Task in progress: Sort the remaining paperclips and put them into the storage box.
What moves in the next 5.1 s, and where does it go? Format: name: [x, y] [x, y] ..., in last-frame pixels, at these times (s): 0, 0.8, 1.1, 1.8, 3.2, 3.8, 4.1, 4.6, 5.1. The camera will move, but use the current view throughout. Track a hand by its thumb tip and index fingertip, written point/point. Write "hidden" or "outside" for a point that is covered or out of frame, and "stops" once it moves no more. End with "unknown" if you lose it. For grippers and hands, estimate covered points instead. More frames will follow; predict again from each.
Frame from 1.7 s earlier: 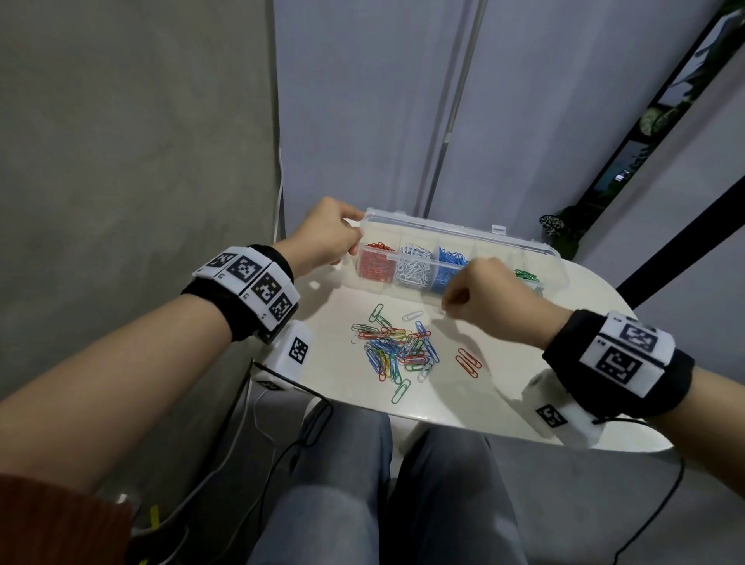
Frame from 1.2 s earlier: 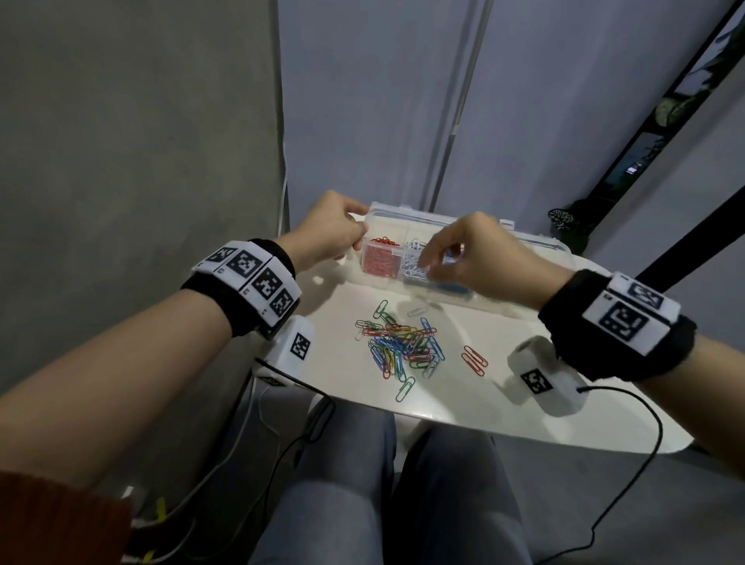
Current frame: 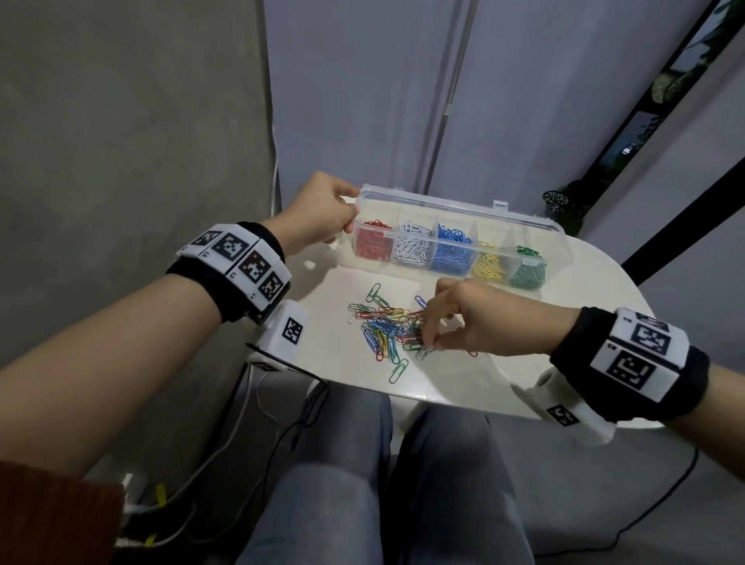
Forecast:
white paperclip: [424, 351] [427, 271] [426, 206] hidden hidden hidden hidden hidden hidden
bunch of red paperclips: [471, 353] [471, 353] [471, 353] [459, 333] hidden hidden hidden hidden hidden
red paperclip: hidden hidden hidden hidden hidden hidden [393, 288] [404, 276] [422, 285]
right hand: [432, 347]/[420, 346] [425, 279]/[430, 282] [427, 200]/[432, 203] [462, 343]/[471, 334] [379, 202]/[386, 195] [382, 322]/[375, 306] [403, 299]/[402, 295] [420, 295]/[419, 292] [430, 303]/[439, 300]

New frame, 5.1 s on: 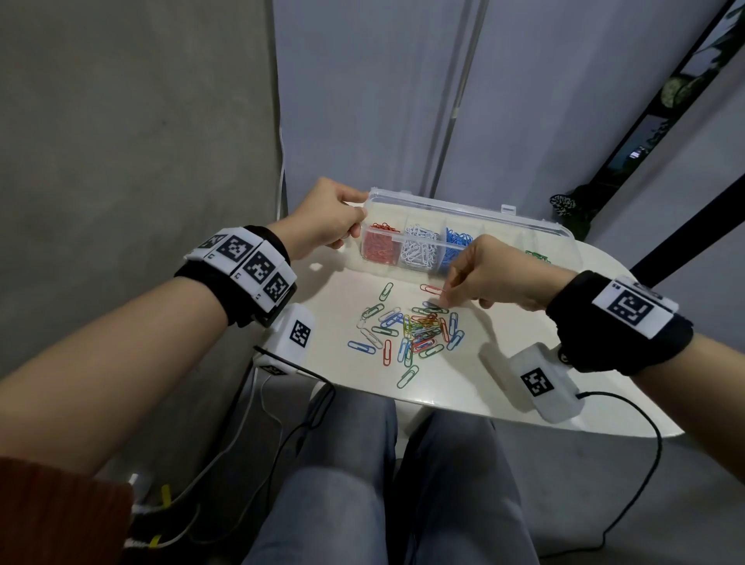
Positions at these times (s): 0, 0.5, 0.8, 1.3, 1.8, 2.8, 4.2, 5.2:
yellow paperclip: hidden hidden hidden [445, 284] [458, 317] hidden hidden hidden
right hand: [438, 307]/[447, 304] [444, 334]/[410, 317] [442, 321]/[436, 320] [451, 293]/[452, 295] [464, 315]/[450, 309] [463, 323]/[445, 320] [432, 252]/[432, 248] [430, 321]/[420, 314]

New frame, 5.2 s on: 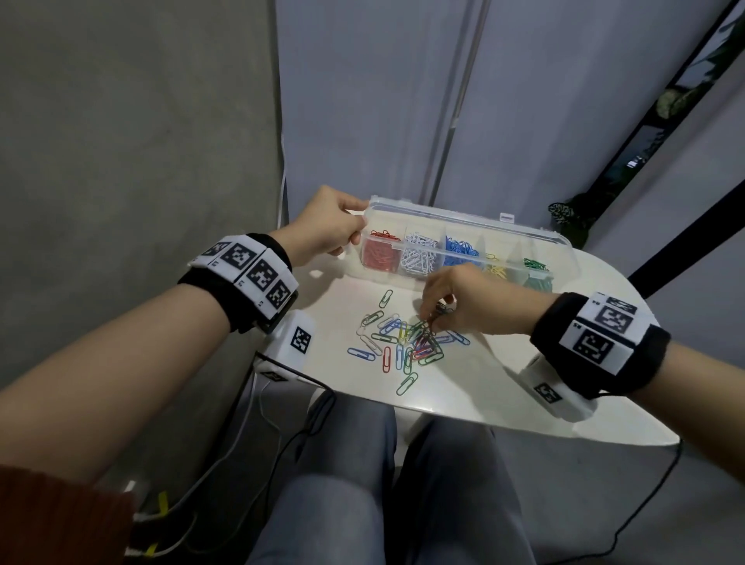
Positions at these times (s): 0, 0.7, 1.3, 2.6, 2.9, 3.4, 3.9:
green paperclip: [372, 318] [372, 318] [372, 318] [368, 318] [383, 304] hidden hidden
right hand: [429, 328]/[419, 321] [430, 311]/[433, 312] [391, 246]/[383, 249] [373, 316]/[369, 311] [387, 309]/[393, 306] [542, 245]/[553, 240] [469, 289]/[460, 289]

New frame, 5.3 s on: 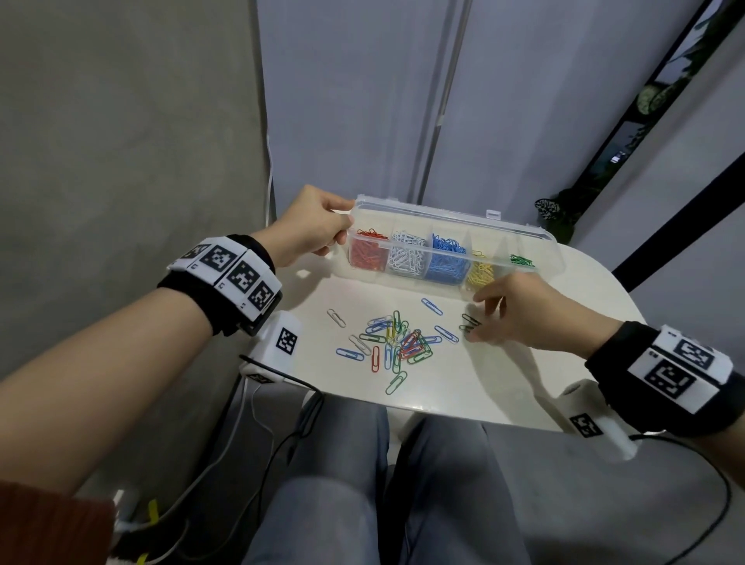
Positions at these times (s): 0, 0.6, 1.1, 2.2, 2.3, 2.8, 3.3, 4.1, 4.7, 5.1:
blue paperclip: [432, 306] [432, 306] [432, 306] [429, 304] [428, 311] [441, 333] hidden hidden hidden hidden
right hand: [471, 333]/[485, 321] [471, 319]/[485, 329] [527, 249]/[528, 243] [439, 316]/[443, 317] [448, 318]/[440, 321] [451, 350]/[432, 326] [448, 322]/[440, 331] [419, 347]/[393, 331] [438, 304]/[435, 305] [420, 307]/[423, 302]

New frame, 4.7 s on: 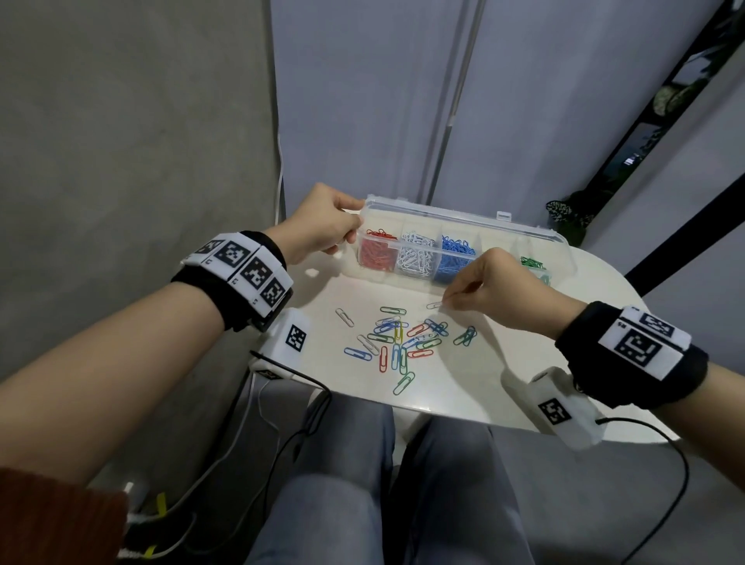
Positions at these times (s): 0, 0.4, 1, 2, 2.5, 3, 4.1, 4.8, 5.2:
white paperclip: [434, 305] [420, 308] [384, 317] [393, 294] hidden hidden hidden hidden hidden
right hand: [447, 305]/[444, 307] [429, 308]/[433, 303] [392, 317]/[388, 316] [401, 294]/[395, 287] [342, 312]/[339, 306] [351, 294]/[349, 300] [374, 325]/[373, 317] [399, 299]/[392, 302] [395, 320]/[388, 318]

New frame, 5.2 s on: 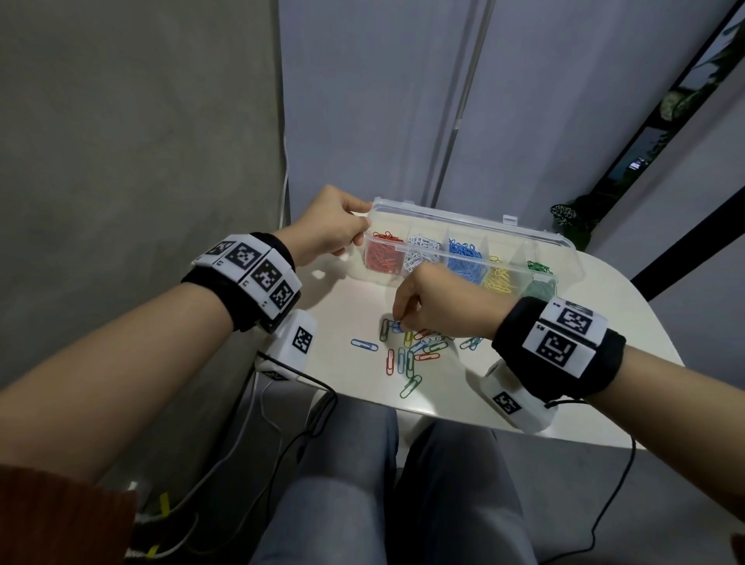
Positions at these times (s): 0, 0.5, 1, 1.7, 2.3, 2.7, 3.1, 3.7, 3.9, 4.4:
green paperclip: [469, 344] [469, 344] [469, 344] [469, 344] [469, 344] [469, 344] [469, 344] [461, 325] [453, 320] hidden
right hand: [401, 323]/[394, 321] [414, 315]/[411, 315] [427, 276]/[425, 271] [417, 330]/[399, 326] [419, 324]/[420, 331] [428, 229]/[426, 231] [458, 285]/[453, 277] [473, 328]/[473, 332] [464, 323]/[466, 326] [420, 304]/[393, 293]

